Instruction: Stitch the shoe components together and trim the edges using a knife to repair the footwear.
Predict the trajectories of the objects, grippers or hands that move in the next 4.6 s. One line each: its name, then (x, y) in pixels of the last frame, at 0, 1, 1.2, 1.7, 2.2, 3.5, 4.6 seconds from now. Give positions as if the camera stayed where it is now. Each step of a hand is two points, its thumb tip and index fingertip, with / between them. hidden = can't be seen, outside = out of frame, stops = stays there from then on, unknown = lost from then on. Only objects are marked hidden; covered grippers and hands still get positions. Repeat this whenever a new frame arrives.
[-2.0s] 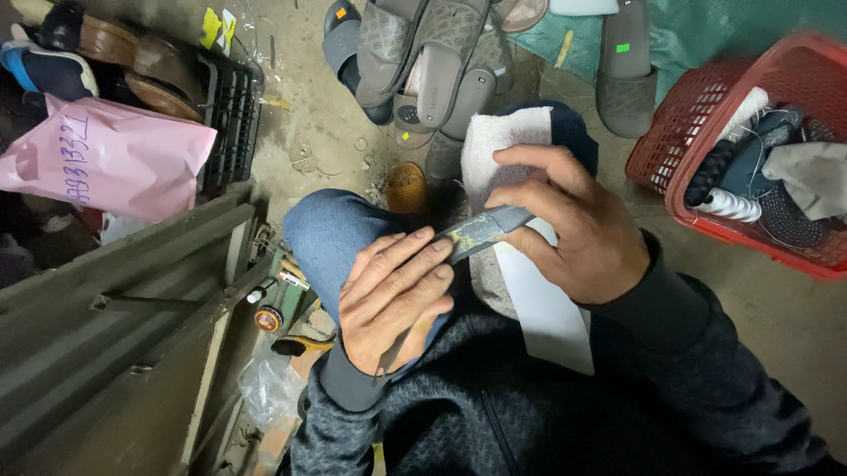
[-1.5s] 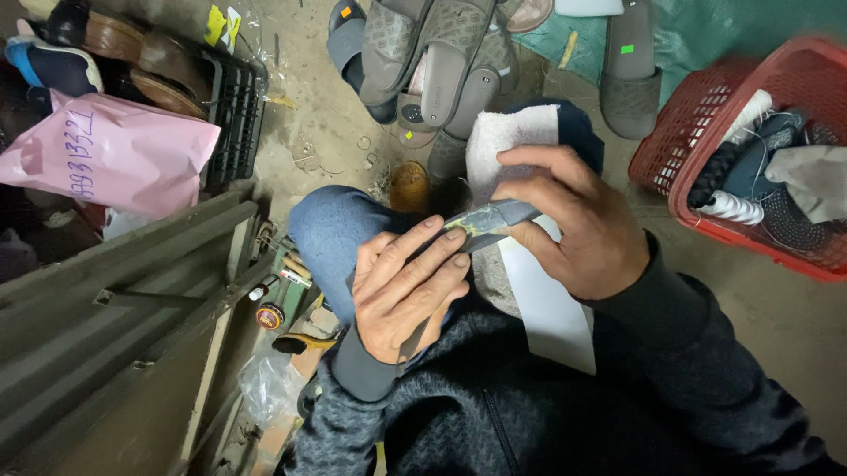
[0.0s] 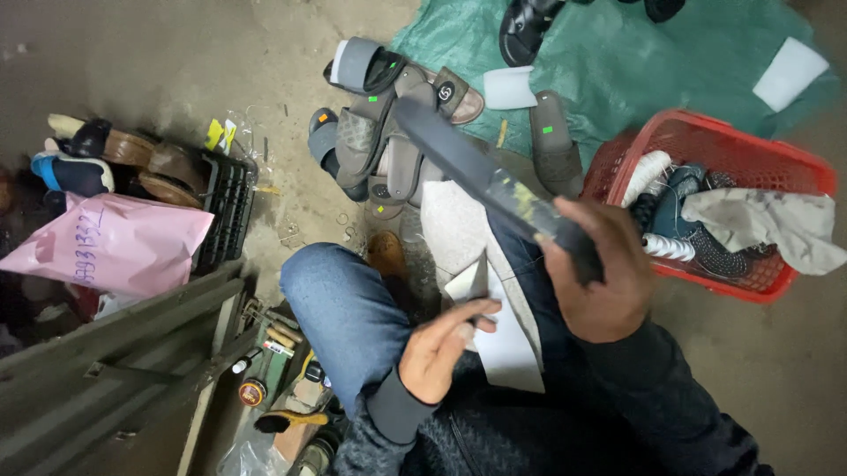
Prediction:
dark gray sandal sole: (500, 189) (396, 263) (388, 265) (381, 261) (381, 261) (383, 256) (383, 254)
flat metal knife: (467, 287) (374, 298) (381, 304) hidden hidden hidden hidden
left hand: (467, 328)/(492, 306) (367, 314)/(371, 287) (379, 323)/(380, 285) (371, 319)/(384, 282) (378, 332)/(394, 291) (394, 334)/(403, 293) (392, 318)/(395, 279)
right hand: (553, 237)/(566, 207) (450, 290)/(428, 264) (439, 297)/(415, 274) (431, 302)/(410, 275) (432, 296)/(411, 270) stops

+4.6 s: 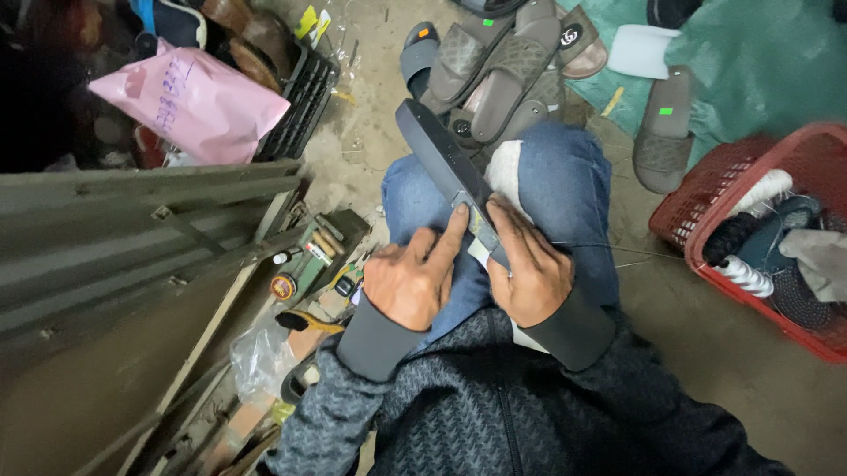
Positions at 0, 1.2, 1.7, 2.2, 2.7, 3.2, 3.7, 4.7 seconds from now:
dark gray sandal sole: (458, 182) (456, 183) (457, 184) (453, 185) (459, 200) stops
flat metal knife: hidden hidden hidden hidden (431, 240) (445, 228) stops
left hand: (448, 250)/(466, 211) (450, 262)/(470, 222) (447, 251)/(469, 213) (452, 255)/(467, 226) (441, 251)/(467, 231) (454, 245)/(486, 222) stops
right hand: (493, 237)/(486, 201) (494, 238)/(486, 202) (493, 237)/(484, 202) (493, 238)/(484, 203) (511, 230)/(493, 203) (515, 230)/(493, 204) stops

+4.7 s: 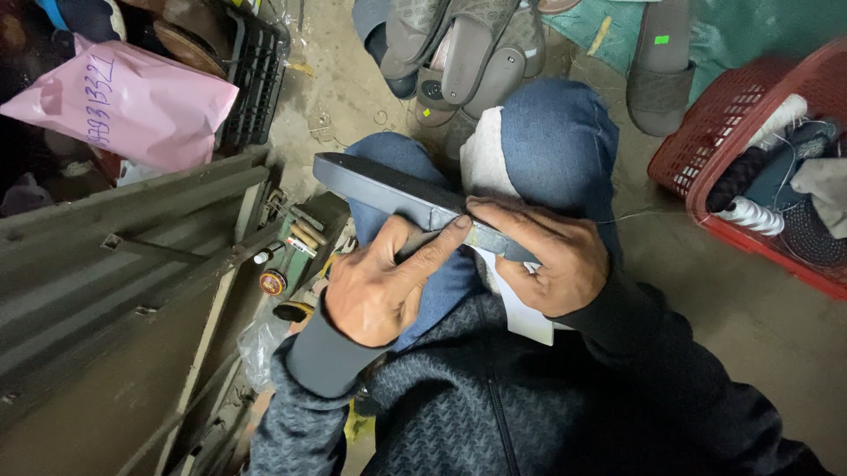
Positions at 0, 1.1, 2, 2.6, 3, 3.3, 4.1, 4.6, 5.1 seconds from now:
dark gray sandal sole: (427, 206) (429, 195) (426, 189) stops
left hand: (429, 257)/(463, 232) (429, 261)/(437, 237) (425, 263)/(441, 218) (447, 285)/(460, 241) (419, 265)/(436, 221) (441, 277)/(457, 233) (442, 275)/(454, 227) (441, 278)/(451, 230) (440, 282)/(451, 238)

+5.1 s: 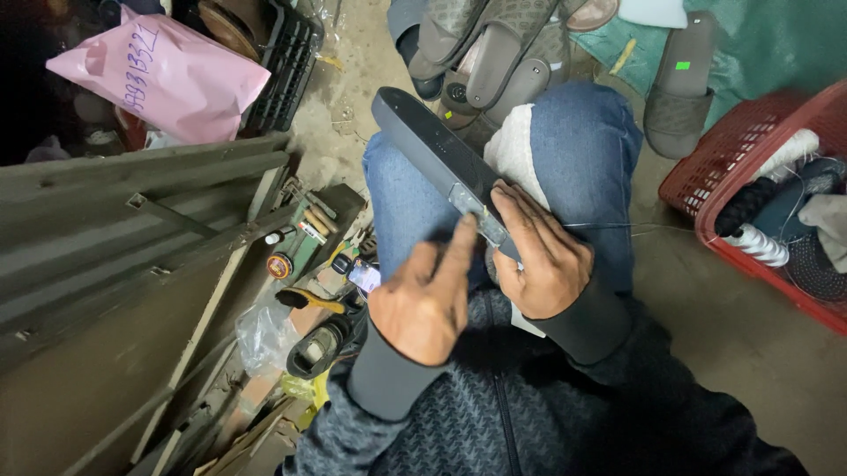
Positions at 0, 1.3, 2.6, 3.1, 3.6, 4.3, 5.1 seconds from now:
flat metal knife: hidden (476, 263) (475, 237) (452, 216) (429, 207) (443, 192) (431, 194)
left hand: (458, 264)/(473, 222) (454, 267)/(485, 232) (456, 242)/(476, 203) (452, 226)/(452, 181) (430, 208)/(431, 168) (438, 207)/(441, 170) (430, 208)/(424, 172)
right hand: (507, 224)/(492, 187) (506, 225)/(492, 187) (505, 223)/(490, 185) (504, 225)/(492, 187) (506, 224)/(496, 185) (492, 222)/(483, 185) (477, 223)/(471, 186)

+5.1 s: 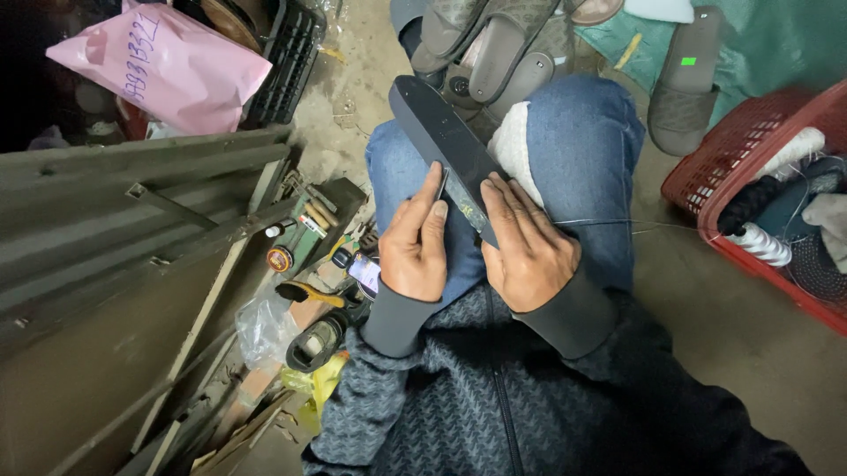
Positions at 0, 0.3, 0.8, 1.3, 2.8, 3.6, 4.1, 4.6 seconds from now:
flat metal knife: (439, 189) (438, 191) (417, 208) (479, 245) (488, 235) (483, 221) (471, 220) (473, 230)
left hand: (437, 204)/(432, 167) (439, 206)/(428, 163) (416, 210)/(419, 172) (467, 260)/(483, 231) (471, 249)/(489, 217) (471, 237)/(484, 191) (468, 232)/(476, 175) (456, 247)/(472, 210)
right hand: (485, 220)/(480, 182) (488, 218)/(483, 180) (503, 221)/(496, 182) (498, 223)/(495, 185) (498, 223)/(496, 185) (498, 221)/(496, 190) (499, 223)/(494, 185) (505, 220)/(499, 185)

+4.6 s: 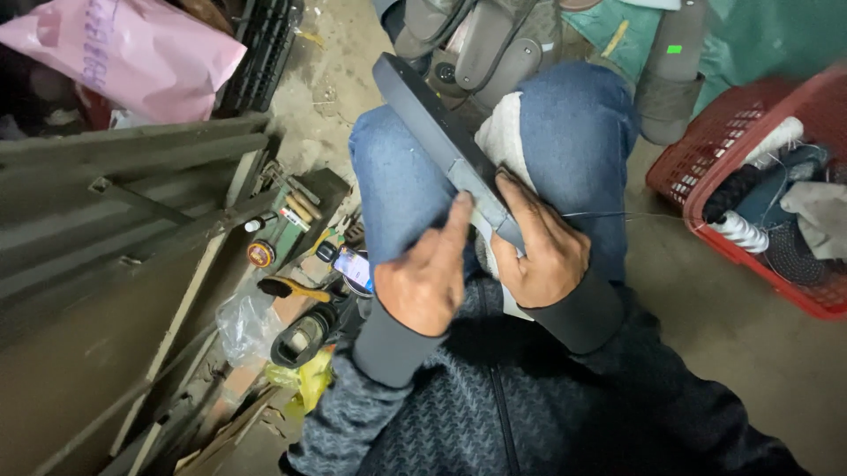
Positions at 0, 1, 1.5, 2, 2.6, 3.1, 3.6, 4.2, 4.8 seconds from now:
left hand: (452, 242)/(468, 205) (462, 253)/(467, 226) (460, 237)/(463, 209) (455, 237)/(459, 207) (464, 247)/(466, 219) (456, 229)/(458, 202) (465, 247)/(469, 218) (462, 255)/(466, 227) (452, 252)/(462, 214)

